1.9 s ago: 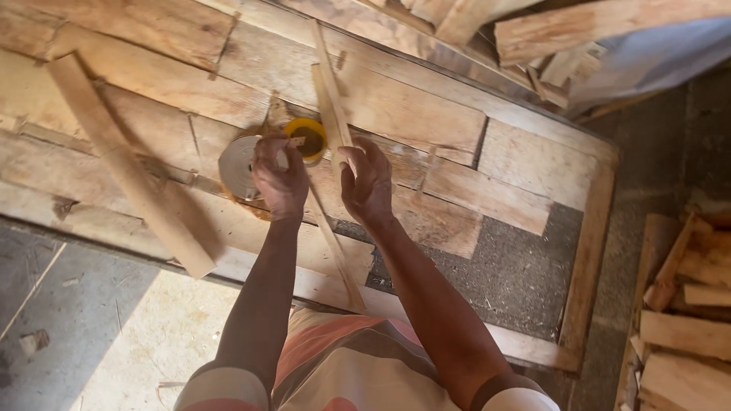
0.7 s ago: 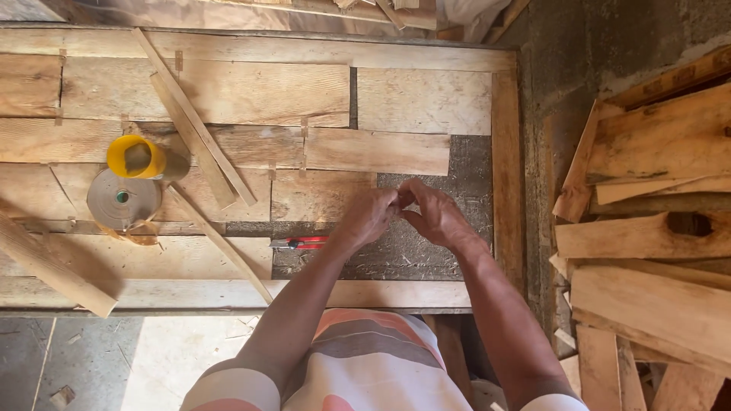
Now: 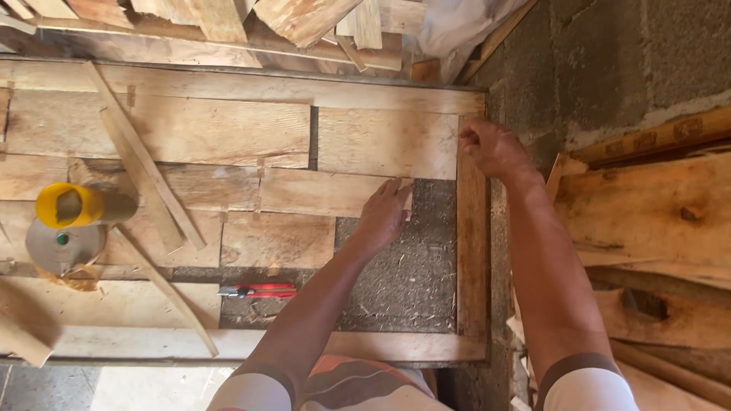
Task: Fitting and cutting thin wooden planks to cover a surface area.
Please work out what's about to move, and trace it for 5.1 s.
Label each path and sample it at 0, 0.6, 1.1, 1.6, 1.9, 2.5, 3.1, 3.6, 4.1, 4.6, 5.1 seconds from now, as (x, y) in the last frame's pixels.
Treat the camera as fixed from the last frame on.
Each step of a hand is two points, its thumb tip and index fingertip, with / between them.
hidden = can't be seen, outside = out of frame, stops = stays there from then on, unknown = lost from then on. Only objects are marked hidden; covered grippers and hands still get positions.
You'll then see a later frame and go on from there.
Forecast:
small strip of brown paper tape: (461, 142) (470, 122) (453, 124) stops
left hand: (408, 215)/(407, 187) (443, 176)/(459, 146) (449, 174)/(458, 144) (446, 167)/(458, 147) (451, 162)/(457, 147) (447, 164)/(461, 146) (450, 163)/(458, 144) (445, 170)/(456, 143) stops
right hand: (467, 149)/(464, 139) (479, 120)/(476, 116) (460, 119)/(458, 110) (457, 115)/(457, 103) (456, 115)/(458, 103) (454, 118)/(461, 100) (449, 114)/(466, 102) (453, 131)/(468, 100) (458, 131)/(469, 99) (448, 117)/(469, 98) (449, 129)/(469, 99)

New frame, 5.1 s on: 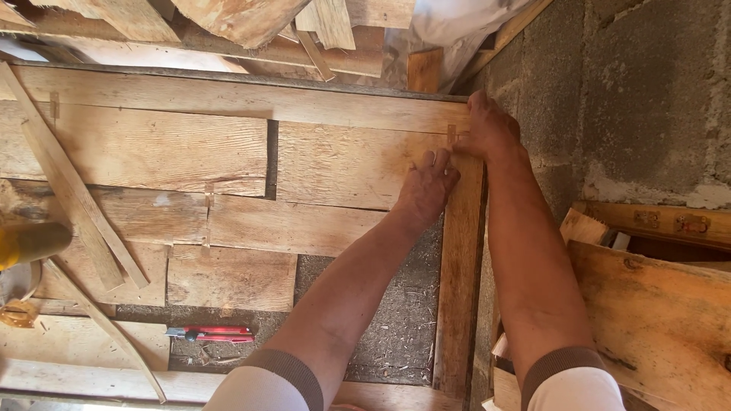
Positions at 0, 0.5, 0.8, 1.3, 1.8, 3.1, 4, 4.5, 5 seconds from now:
small strip of brown paper tape: (451, 135) (452, 135) (452, 135) (451, 135) (439, 123) stops
left hand: (439, 199)/(450, 171) (439, 201)/(452, 169) (441, 200)/(453, 169) (436, 201)/(453, 167) (443, 188)/(455, 169) (304, 329)/(326, 309) stops
right hand: (446, 146)/(475, 108) (455, 147)/(476, 107) (447, 123)/(476, 102) (452, 144)/(476, 109) (464, 148)/(487, 116) (353, 406)/(365, 392) outside outside outside

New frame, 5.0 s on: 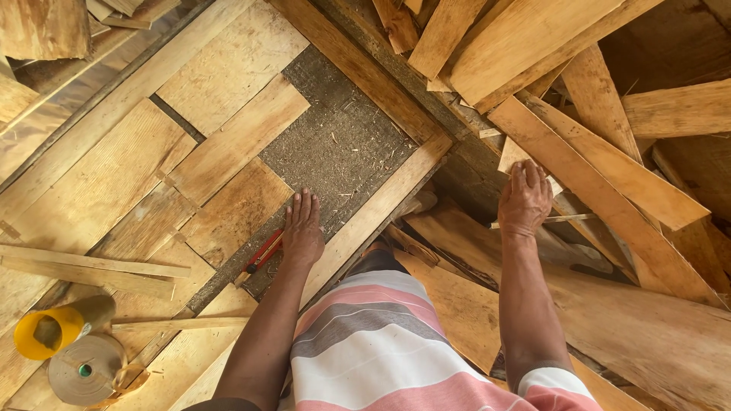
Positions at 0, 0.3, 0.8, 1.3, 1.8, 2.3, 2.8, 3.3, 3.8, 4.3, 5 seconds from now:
small square wood veneer piece: (515, 156) (515, 156) (515, 156) (533, 162) (498, 158) (404, 187) (242, 233) (202, 255) (194, 252) (198, 254) (141, 325)
red utility knife: (263, 255) (263, 255) (263, 255) (263, 255) (263, 255) (263, 255) (263, 255) (263, 255) (263, 255) (263, 255) (234, 270)
left hand: (320, 227)/(313, 194) (325, 221)/(315, 196) (477, 188)/(475, 192) (503, 181)/(509, 177) (458, 170)/(462, 170) (382, 186)/(376, 168) (258, 221)/(245, 209) (215, 241)/(208, 231) (203, 245)/(194, 229) (225, 255)/(209, 247) (178, 326)/(162, 325)
right hand: (513, 173)/(516, 163) (504, 180)/(520, 161) (506, 214)/(552, 172) (512, 219)/(562, 164) (508, 219)/(558, 162) (448, 172)/(445, 154) (290, 217)/(280, 210) (267, 230)/(257, 229) (261, 226)/(255, 223) (261, 229)/(257, 229) (258, 267)/(236, 259)

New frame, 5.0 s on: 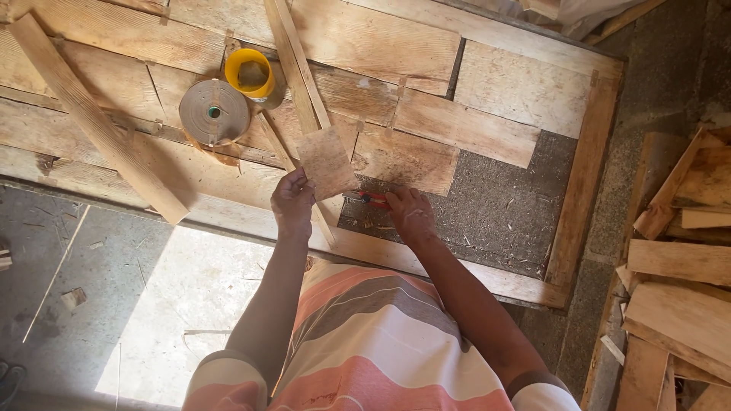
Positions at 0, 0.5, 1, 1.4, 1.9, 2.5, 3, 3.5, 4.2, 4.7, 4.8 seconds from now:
small square wood veneer piece: (327, 163) (336, 164) (358, 162) (367, 166) (372, 175) (379, 180) (410, 166) (465, 161) (475, 113) (467, 73) (467, 75)
red utility knife: (375, 199) (383, 202) (423, 226) (428, 225) (428, 225) (432, 220) stops
left hand: (313, 183)/(305, 170) (321, 184)/(314, 171) (339, 179)/(334, 165) (350, 182)/(346, 168) (353, 189)/(350, 175) (359, 191)/(356, 177) (385, 170)/(384, 157) (422, 82)/(435, 68) (439, 77)/(444, 53) (439, 77)/(452, 49) (437, 78)/(454, 54)
right hand: (390, 217)/(388, 196) (396, 215)/(399, 203) (443, 234)/(441, 223) (448, 237)/(447, 223) (446, 237)/(445, 222) (416, 212)/(419, 199) (421, 191)/(423, 183) (471, 186)/(475, 181) (483, 133)/(489, 132) (479, 93)/(485, 83) (478, 94)/(485, 85)

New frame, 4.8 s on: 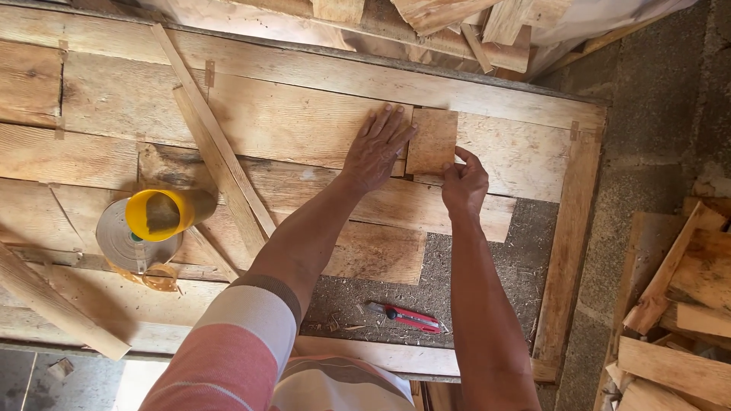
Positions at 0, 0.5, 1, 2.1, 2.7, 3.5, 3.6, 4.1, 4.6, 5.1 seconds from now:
red utility knife: (407, 317) (407, 317) (407, 317) (407, 317) (403, 318) (424, 310) (434, 293) (439, 170) (421, 134) (422, 132)
left hand: (397, 150)/(413, 122) (396, 149)/(415, 125) (396, 149)/(416, 126) (412, 158)/(417, 127) (407, 164)/(415, 129) (409, 177)/(413, 131) (409, 177)/(413, 131) (408, 176)/(413, 128) (413, 153)/(416, 123) (409, 157)/(415, 127)
right hand: (446, 164)/(454, 151) (447, 163)/(454, 151) (446, 161)/(454, 152) (445, 164)/(458, 148) (405, 328)/(415, 302) (424, 316)/(426, 308) (431, 299)/(433, 293) (429, 185)/(446, 162) (418, 146)/(431, 126) (416, 144)/(432, 125)

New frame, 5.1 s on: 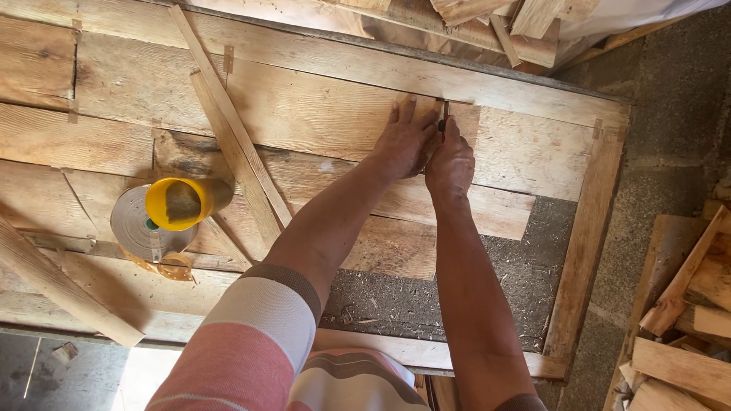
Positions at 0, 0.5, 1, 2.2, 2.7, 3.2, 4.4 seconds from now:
red utility knife: (444, 126) (444, 125) (441, 135) (432, 180) (432, 183) (446, 159) (441, 126)
right hand: (438, 139)/(455, 119) (443, 147)/(452, 118) (441, 156)/(449, 129) (434, 200)/(443, 173) (435, 206)/(443, 180) (448, 171)/(455, 148) (443, 141)/(449, 114)

